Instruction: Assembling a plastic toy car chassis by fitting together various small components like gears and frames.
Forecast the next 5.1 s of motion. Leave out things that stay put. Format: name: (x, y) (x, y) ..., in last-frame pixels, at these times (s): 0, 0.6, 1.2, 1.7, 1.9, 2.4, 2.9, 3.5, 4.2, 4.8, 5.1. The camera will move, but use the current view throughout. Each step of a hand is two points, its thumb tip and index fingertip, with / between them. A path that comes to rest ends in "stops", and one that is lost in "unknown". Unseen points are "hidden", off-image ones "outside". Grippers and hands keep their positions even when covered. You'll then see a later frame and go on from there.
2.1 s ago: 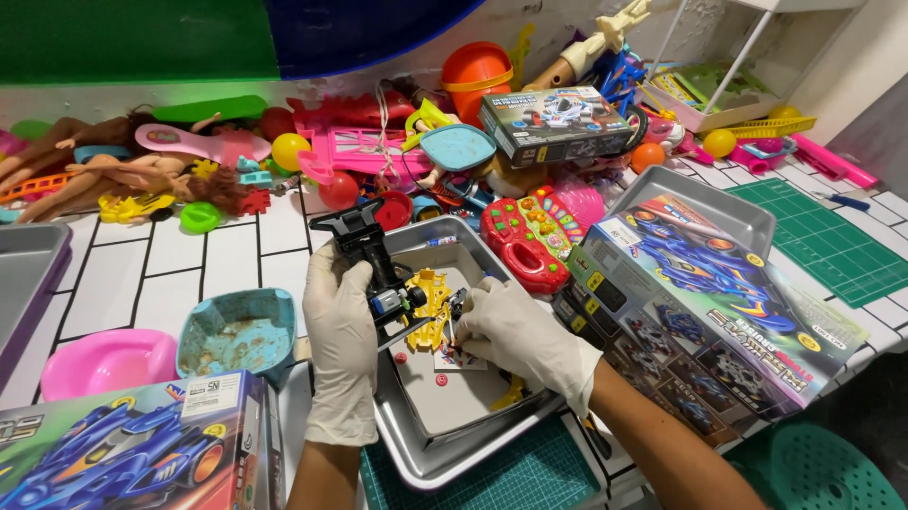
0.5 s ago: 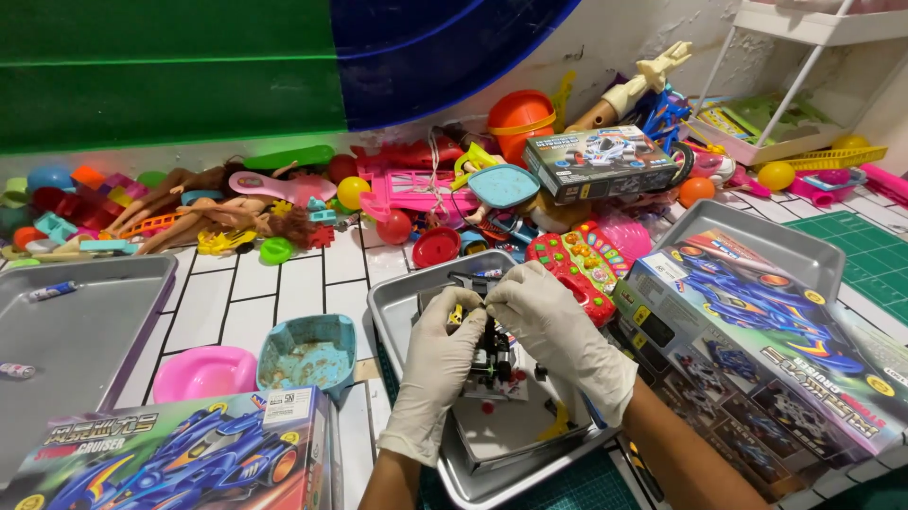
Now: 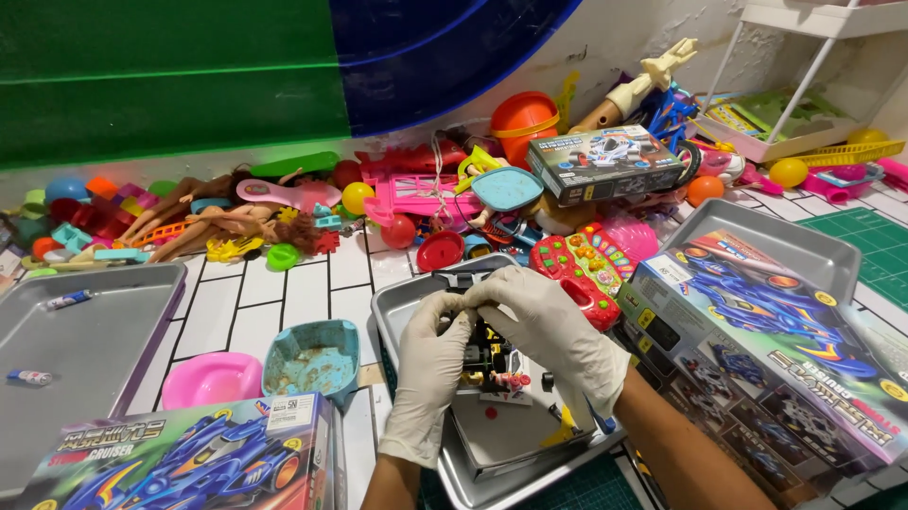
black toy car chassis: (485, 344) (485, 327) (436, 309) (439, 312) (446, 315) (485, 334) (490, 341) (496, 343) (488, 349) (450, 333) (462, 341)
left hand: (473, 309)/(473, 303) (473, 318)/(469, 279) (433, 313)/(409, 280) (430, 308)/(406, 275) (437, 307)/(416, 272) (477, 313)/(477, 296) (482, 319)/(483, 318) (486, 323)/(481, 280) (471, 307)/(472, 288) (426, 306)/(411, 275) (444, 314)/(432, 273)
right hand: (479, 308)/(464, 301) (502, 295)/(497, 293) (536, 338)/(533, 336) (530, 325)/(524, 301) (539, 330)/(532, 325) (486, 306)/(484, 288) (491, 317)/(486, 307) (492, 308)/(493, 302) (485, 315)/(480, 305) (531, 342)/(528, 329) (530, 334)/(523, 330)

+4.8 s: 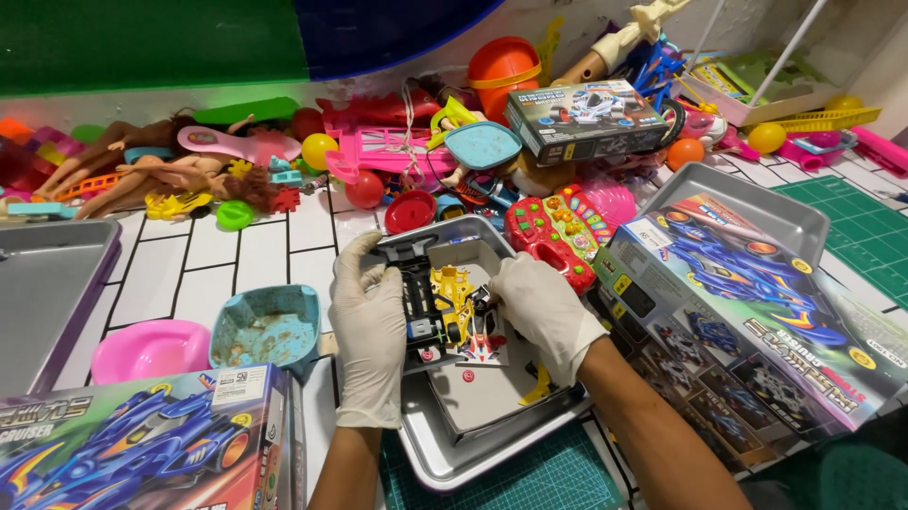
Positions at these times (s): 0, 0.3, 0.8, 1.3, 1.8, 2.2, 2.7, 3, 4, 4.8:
black toy car chassis: (418, 299) (431, 306) (440, 311) (439, 312) (454, 321) (457, 322) (453, 312) (461, 313) (461, 316) (408, 293)
left hand: (392, 270)/(375, 235) (412, 278)/(399, 233) (421, 281)/(409, 237) (418, 281)/(405, 235) (440, 289)/(432, 241) (443, 290)/(435, 245) (430, 284)/(419, 240) (440, 283)/(429, 240) (446, 285)/(381, 238) (380, 273)/(384, 269)
right hand: (505, 307)/(502, 294) (503, 299)/(497, 294) (492, 290)/(489, 278) (483, 308)/(470, 282) (471, 287)/(468, 280) (468, 292)/(464, 285) (471, 270)/(475, 236) (455, 290)/(464, 234) (462, 292)/(460, 243) (492, 292)/(473, 273)

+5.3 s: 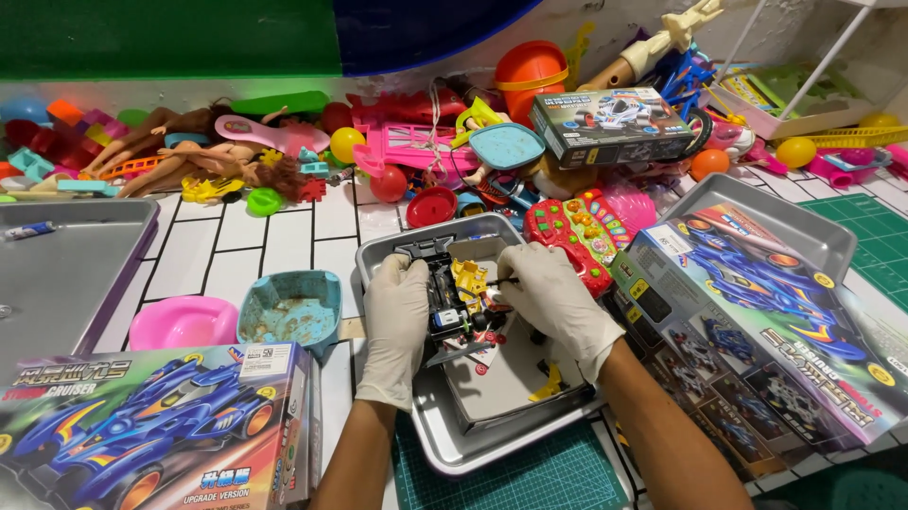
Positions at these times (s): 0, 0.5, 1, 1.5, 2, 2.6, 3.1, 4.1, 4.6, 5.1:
black toy car chassis: (441, 296) (442, 297) (445, 299) (467, 309) (471, 311) (468, 310) (468, 308) (469, 313) (470, 311) (477, 314)
left hand: (419, 268)/(421, 264) (424, 273)/(429, 268) (429, 273)/(433, 274) (458, 284)/(459, 282) (462, 281)/(468, 277) (441, 267)/(457, 263) (446, 268)/(460, 269) (454, 275)/(460, 284) (451, 275)/(456, 284) (464, 281)/(470, 286)
right hand: (503, 296)/(508, 280) (499, 309)/(487, 288) (511, 289)/(498, 270) (479, 277)/(478, 262) (480, 269)/(476, 246) (477, 278)/(472, 272) (489, 276)/(474, 269) (479, 275)/(469, 267) (484, 274)/(500, 232) (483, 279)/(487, 246)

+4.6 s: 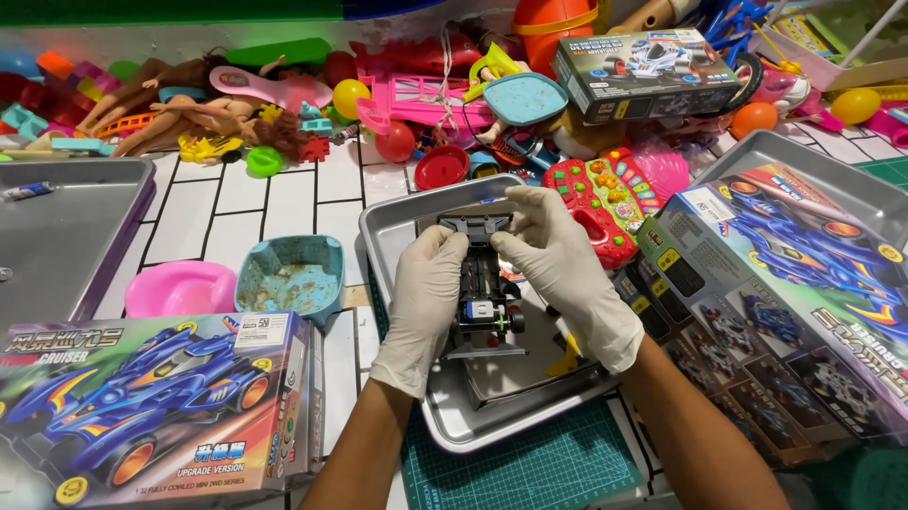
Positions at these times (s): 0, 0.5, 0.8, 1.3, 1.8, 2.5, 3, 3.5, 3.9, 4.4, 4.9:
black toy car chassis: (478, 282) (485, 287) (485, 281) (450, 258) (455, 261) (462, 265) (475, 264) (469, 257) (480, 256) (482, 258) (494, 252)
left hand: (457, 243)/(462, 253) (471, 250)/(478, 255) (476, 237)/(482, 246) (427, 217)/(427, 218) (434, 223)/(431, 220) (446, 225)/(443, 218) (465, 225)/(459, 212) (449, 223)/(445, 211) (468, 229)/(459, 212) (473, 228)/(467, 211) (484, 233)/(475, 219)
right hand: (494, 242)/(513, 196) (493, 248)/(497, 211) (488, 242)/(491, 204) (530, 242)/(534, 228) (521, 261)/(528, 258) (505, 225)/(498, 215) (491, 236)/(499, 212) (503, 226)/(497, 215) (510, 221)/(506, 215) (501, 222)/(498, 207) (518, 218)/(514, 211)

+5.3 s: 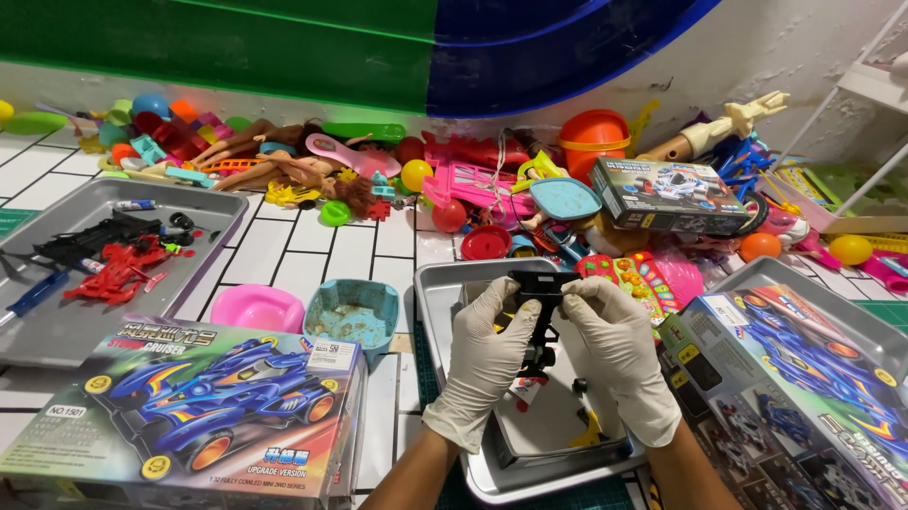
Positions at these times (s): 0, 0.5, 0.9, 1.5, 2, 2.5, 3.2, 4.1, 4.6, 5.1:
black toy car chassis: (541, 319) (523, 318) (507, 306) (530, 320) (532, 319) (529, 320) (505, 311) (520, 284) (583, 308) (530, 291)
left hand: (537, 300)/(533, 284) (513, 286)/(495, 276) (490, 279)/(470, 272) (521, 290)/(504, 281) (522, 290)/(504, 281) (521, 288)/(503, 283) (492, 284)/(468, 270) (493, 281)/(468, 250) (541, 308)/(536, 292) (534, 310)/(533, 306)
right hand: (560, 296)/(561, 290) (562, 280)/(558, 270) (545, 361)/(537, 342) (553, 295)/(553, 272) (555, 295)/(554, 274) (555, 294)/(556, 271) (572, 371)/(567, 349) (591, 300)/(571, 322) (655, 257)/(639, 289) (642, 261)/(625, 258)

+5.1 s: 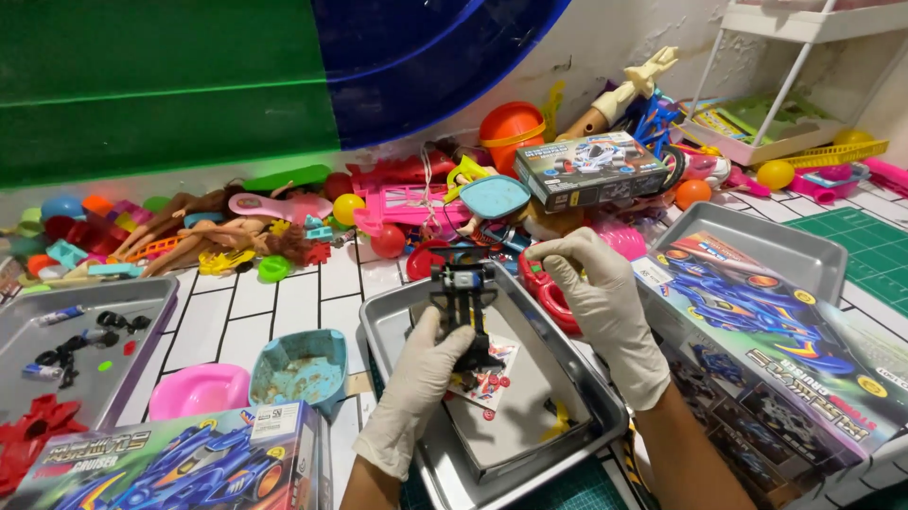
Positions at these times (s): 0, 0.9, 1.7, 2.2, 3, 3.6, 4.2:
black toy car chassis: (463, 309) (427, 287) (436, 291) (386, 278) (395, 281) (407, 291) (408, 286)
small black toy wheel: hidden hidden hidden hidden (439, 290) (453, 313) (455, 310)
left hand: (470, 328)/(470, 322) (442, 308)/(436, 310) (448, 312)/(443, 313) (415, 297)/(397, 290) (426, 302)/(404, 294) (434, 308)/(394, 294) (436, 306)/(400, 288)
right hand: (545, 259)/(533, 258) (481, 315)/(465, 306) (474, 327)/(467, 315) (474, 326)/(461, 312) (446, 295)/(433, 278) (448, 317)/(437, 280) (453, 317)/(443, 290)

